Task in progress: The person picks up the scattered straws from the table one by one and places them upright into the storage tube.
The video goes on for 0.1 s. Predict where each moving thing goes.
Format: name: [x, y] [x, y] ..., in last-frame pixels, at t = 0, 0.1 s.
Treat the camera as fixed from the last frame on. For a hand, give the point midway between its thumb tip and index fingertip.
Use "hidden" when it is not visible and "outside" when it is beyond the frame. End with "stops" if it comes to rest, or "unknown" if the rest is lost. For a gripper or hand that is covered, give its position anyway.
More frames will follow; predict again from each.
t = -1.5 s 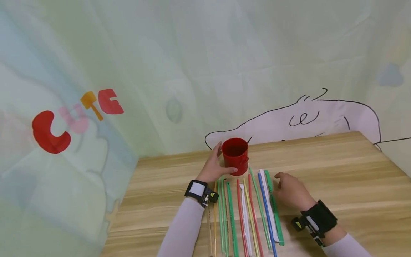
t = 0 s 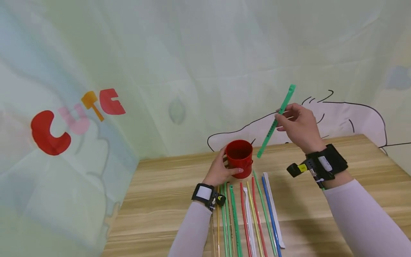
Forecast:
wide green wrapped straw: [276, 121] [269, 117]

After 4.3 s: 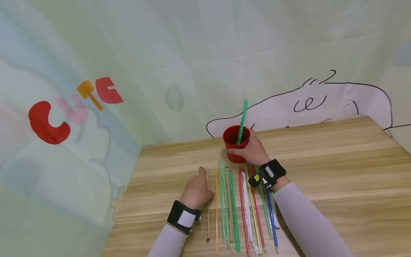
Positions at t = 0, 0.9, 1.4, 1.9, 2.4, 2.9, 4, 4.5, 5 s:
tan paper-wrapped straw: [208, 206] [207, 129] [215, 115] [223, 125] stops
left hand: [199, 182] [193, 120] [203, 110] [217, 121] [221, 127] [229, 136] stops
right hand: [227, 139] [226, 139] [225, 139] [226, 138] [225, 138] [228, 139] [230, 141] [247, 143] [257, 169]

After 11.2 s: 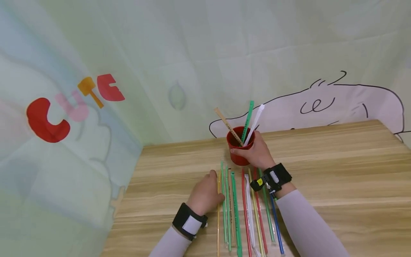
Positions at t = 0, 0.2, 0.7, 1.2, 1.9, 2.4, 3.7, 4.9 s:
orange straw: [218, 214] [217, 214] [212, 193] [204, 148] [213, 116] [226, 128] [221, 131] [221, 131]
left hand: [212, 185] [211, 186] [204, 169] [190, 133] [199, 108] [217, 124] [232, 139] [234, 140]
right hand: [230, 140] [230, 140] [230, 140] [230, 139] [230, 140] [230, 139] [232, 142] [247, 146]

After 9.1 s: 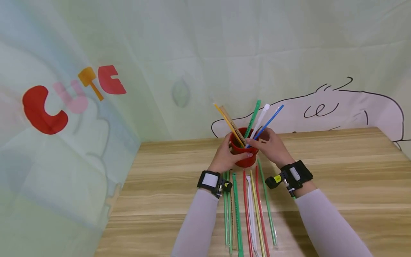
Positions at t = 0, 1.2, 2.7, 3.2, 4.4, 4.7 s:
thin light green straw: [226, 207] [226, 207] [226, 207] [222, 203] [206, 133] [211, 117]
left hand: [236, 141] [235, 141] [219, 176] [215, 172] [192, 120] [195, 107]
right hand: [243, 135] [234, 141] stops

